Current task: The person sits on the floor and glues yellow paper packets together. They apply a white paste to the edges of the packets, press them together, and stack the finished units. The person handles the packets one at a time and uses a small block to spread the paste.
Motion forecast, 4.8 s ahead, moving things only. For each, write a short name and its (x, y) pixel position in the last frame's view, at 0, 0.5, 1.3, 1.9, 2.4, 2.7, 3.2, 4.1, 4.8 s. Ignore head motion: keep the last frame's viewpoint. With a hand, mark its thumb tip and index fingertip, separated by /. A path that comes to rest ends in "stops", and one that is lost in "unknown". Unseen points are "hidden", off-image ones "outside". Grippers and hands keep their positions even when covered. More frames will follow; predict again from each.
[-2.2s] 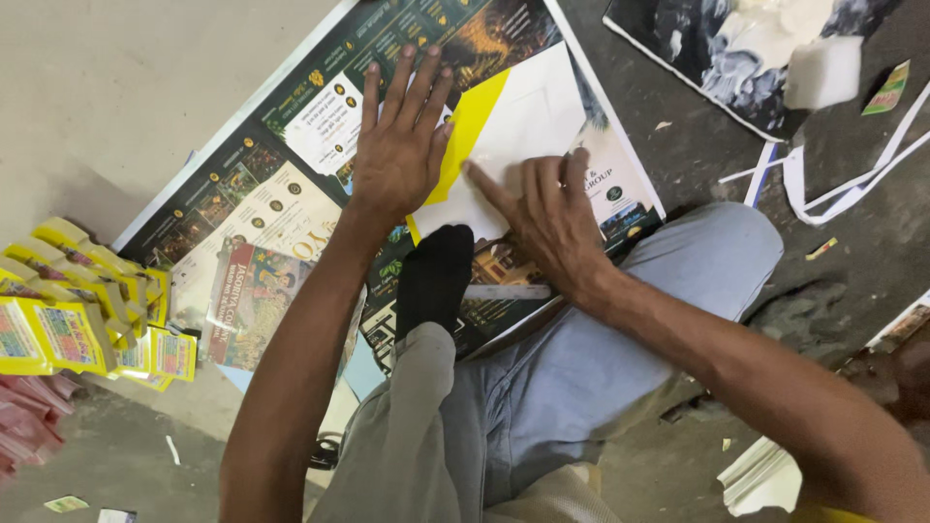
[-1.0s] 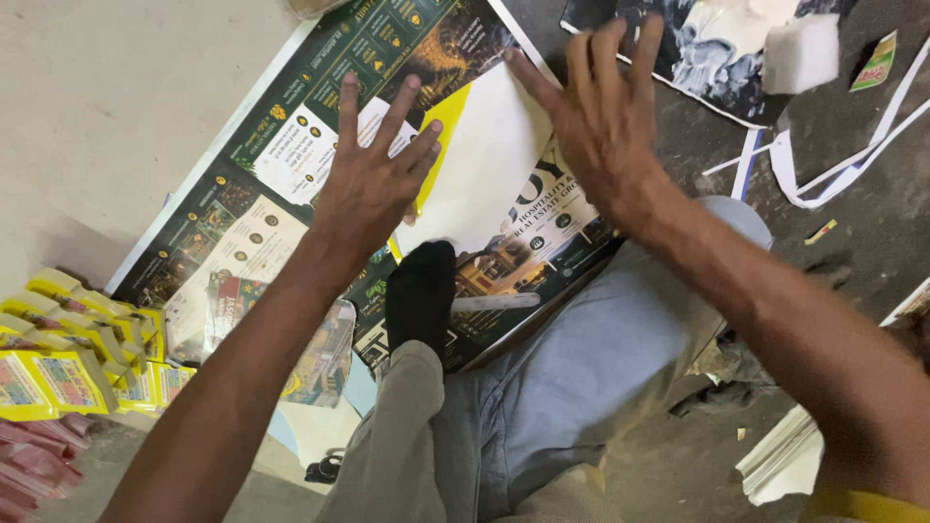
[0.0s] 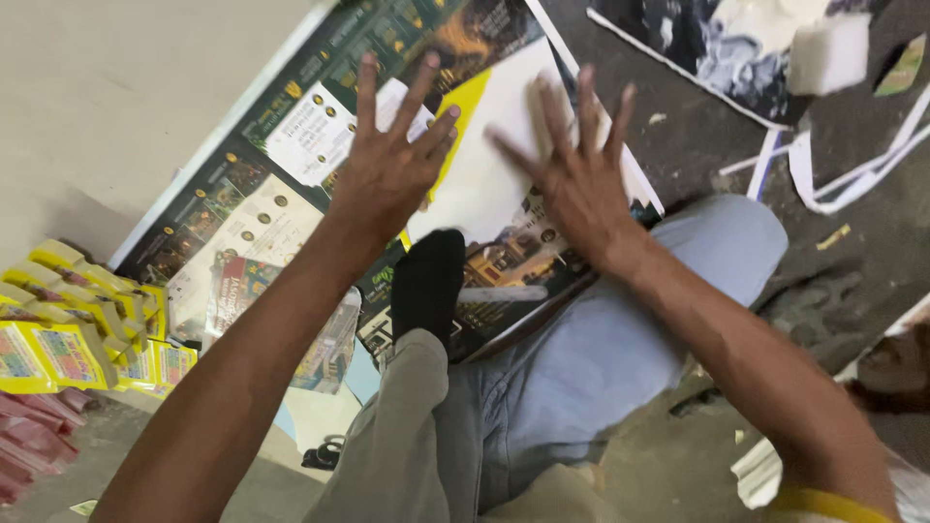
stack of yellow packet blanks with white backs: (477, 142) (496, 148) (491, 150) (486, 148) (487, 154) (480, 154) (482, 146) (475, 144) (473, 143)
left hand: (424, 161)/(448, 135) (422, 201)/(450, 141) (421, 199)/(451, 138) (419, 202)/(448, 138) (426, 174)/(447, 141) (423, 182)/(445, 142) (425, 183)/(449, 137) (416, 204)/(429, 105) (418, 205)/(415, 77)
right hand: (551, 176)/(490, 139) (585, 139)/(551, 89) (593, 210)/(577, 156) (519, 236)/(471, 187) (601, 99)/(547, 55) (550, 102)/(487, 73) (571, 96)/(508, 62) (494, 219)/(457, 169) (479, 244)/(450, 184)

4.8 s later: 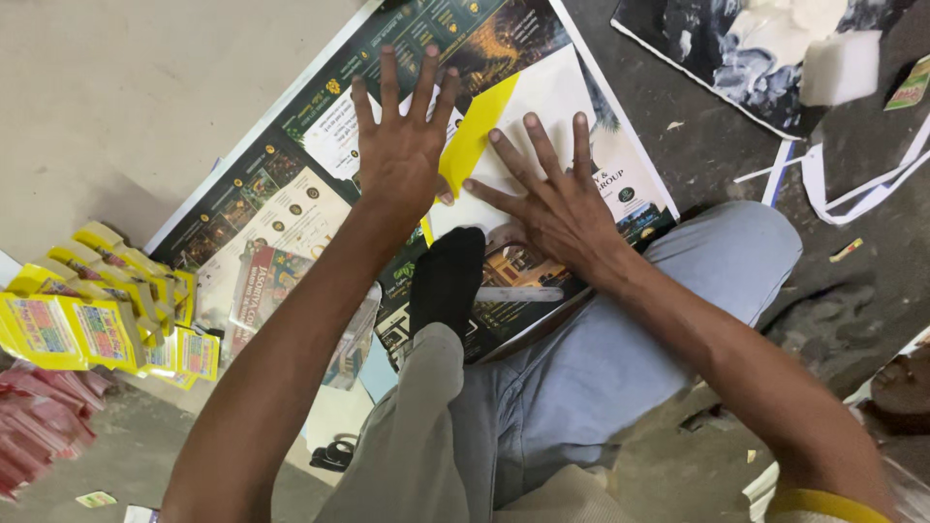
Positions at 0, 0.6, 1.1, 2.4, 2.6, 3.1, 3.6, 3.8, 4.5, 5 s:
stack of yellow packet blanks with white backs: (501, 138) (507, 148) (507, 153) (491, 157) (486, 157) (486, 175) (476, 173) (479, 173) (492, 150) (492, 150)
left hand: (445, 197)/(451, 72) (438, 191)/(447, 70) (442, 206)/(452, 82) (432, 179)/(433, 173) (422, 205)/(463, 148) (436, 233)/(466, 173) (429, 228)/(454, 175) (435, 228)/(460, 167) (387, 268)/(360, 234) (336, 328)/(257, 299)
right hand: (503, 236)/(477, 176) (515, 247)/(496, 179) (526, 283)/(516, 235) (659, 274)/(683, 226) (739, 403)/(772, 398) (766, 399)/(795, 388) (765, 405)/(788, 405) (777, 411)/(792, 412) (747, 368)/(762, 384) (507, 238)/(507, 221)

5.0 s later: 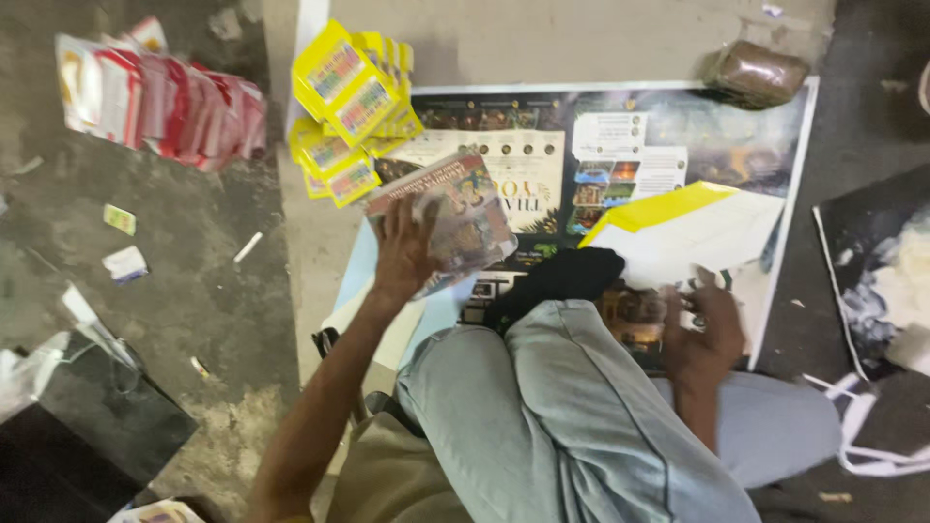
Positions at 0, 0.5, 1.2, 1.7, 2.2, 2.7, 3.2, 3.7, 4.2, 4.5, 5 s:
stack of yellow packet blanks with white backs: (680, 232) (680, 232) (680, 232) (614, 229) (628, 227) (649, 228) (662, 168) (655, 168) stops
reddish printed card with blue-bordered back: (443, 218) (570, 218) (769, 236) (737, 231) (782, 222) (710, 203) (654, 123) (666, 86) stops
left hand: (446, 264)/(434, 192) (504, 191)/(515, 181) (651, 265)/(667, 242) (659, 286)/(678, 262) (662, 254)/(684, 230) (660, 245)/(677, 204) (606, 98)/(631, 124) (534, 198)/(555, 158) (545, 205)/(557, 196) stops
right hand: (671, 296)/(694, 281) (658, 316)/(655, 303) (717, 300)/(741, 305) (704, 188)/(731, 184) (783, 197)/(762, 222) (668, 236)/(681, 218) (595, 186)/(678, 142) (576, 226)/(590, 203) (587, 200)/(619, 166) stops

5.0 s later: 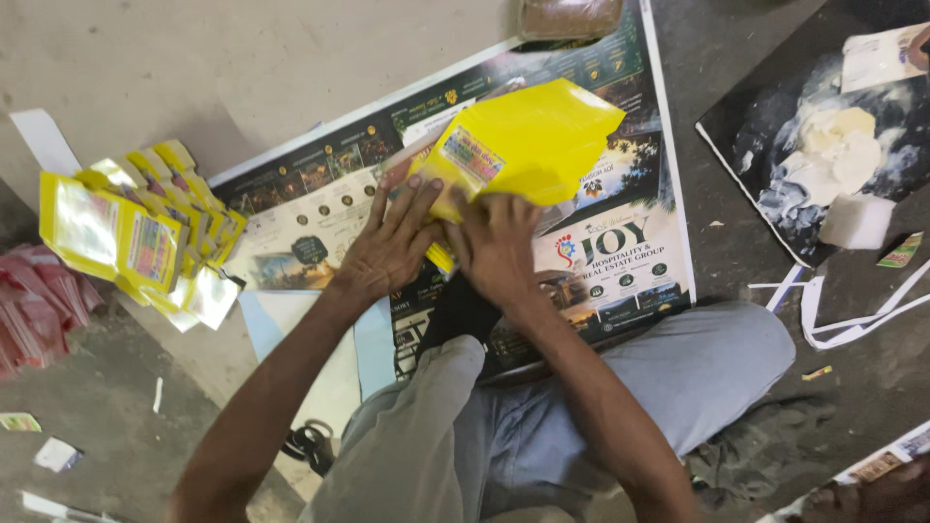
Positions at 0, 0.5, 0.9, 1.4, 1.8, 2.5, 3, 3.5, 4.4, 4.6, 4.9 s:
left hand: (422, 239)/(432, 221) (425, 239)/(436, 220) (427, 241)/(441, 218) (426, 237)/(446, 216) (426, 238)/(442, 215) (437, 235)/(449, 212) (434, 231)/(453, 207) (436, 233)/(453, 204) (439, 234)/(457, 213) stops
right hand: (453, 222)/(463, 179) (458, 221)/(469, 176) (461, 218)/(472, 175) (467, 218)/(483, 171) (465, 220)/(480, 174) (470, 216)/(484, 172) (474, 215)/(486, 168) (474, 214)/(488, 168) (479, 213)/(501, 165) (482, 215)/(504, 161) (482, 217)/(499, 169)

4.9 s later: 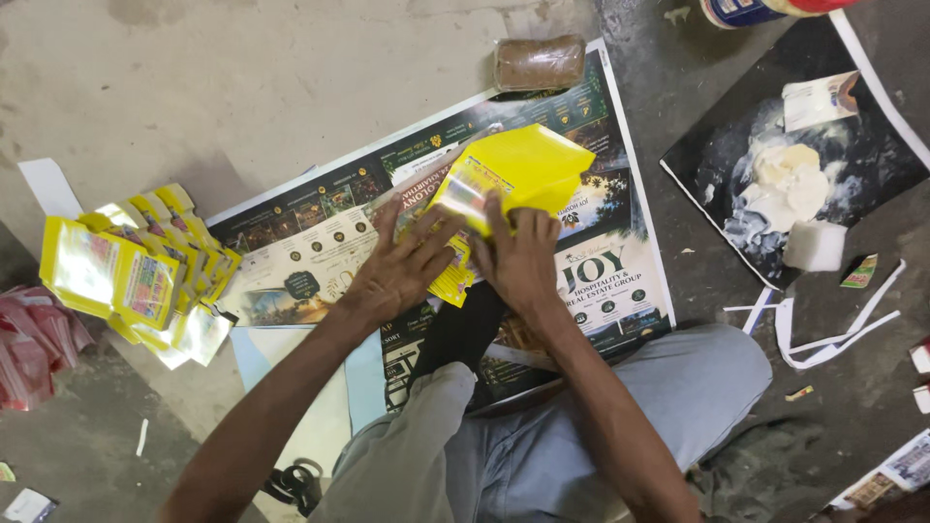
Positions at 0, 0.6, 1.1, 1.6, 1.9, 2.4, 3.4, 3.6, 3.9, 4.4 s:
left hand: (430, 270)/(446, 246) (434, 278)/(447, 247) (435, 282)/(448, 247) (442, 271)/(455, 244) (443, 275)/(456, 245) (447, 273)/(459, 240) (450, 278)/(463, 246) stops
right hand: (467, 250)/(482, 205) (471, 248)/(486, 206) (472, 252)/(486, 209) (477, 250)/(492, 207) (478, 248)/(497, 204) (482, 247)/(499, 206) stops

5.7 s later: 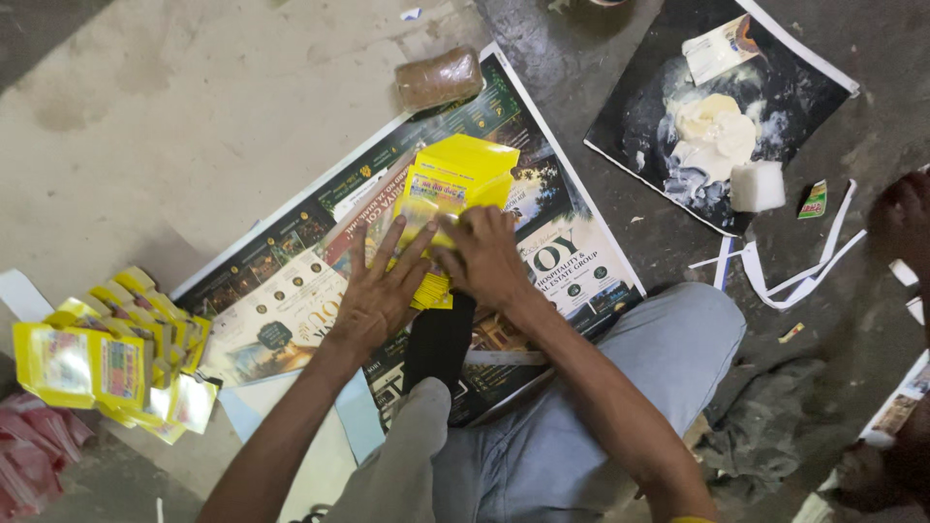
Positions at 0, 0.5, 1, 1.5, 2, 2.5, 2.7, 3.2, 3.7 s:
stack of yellow packet blanks with white backs: (452, 206) (434, 221) (446, 208) (443, 199) (445, 200) (447, 201) (445, 199) (448, 199) (440, 208)
left hand: (416, 301)/(420, 262) (412, 274)/(406, 247) (419, 288)/(420, 255) (417, 293)/(419, 243) (417, 285)/(420, 242) (417, 279)/(421, 244) (419, 278)/(424, 237) (419, 277)/(426, 239) (415, 288)/(429, 235)
right hand: (435, 254)/(437, 218) (426, 275)/(432, 223) (432, 244)/(423, 221) (432, 239)/(435, 203) (435, 238)/(442, 199) (440, 236)/(441, 199) (440, 238)/(445, 197) (443, 236)/(447, 197) (457, 215)/(449, 207)

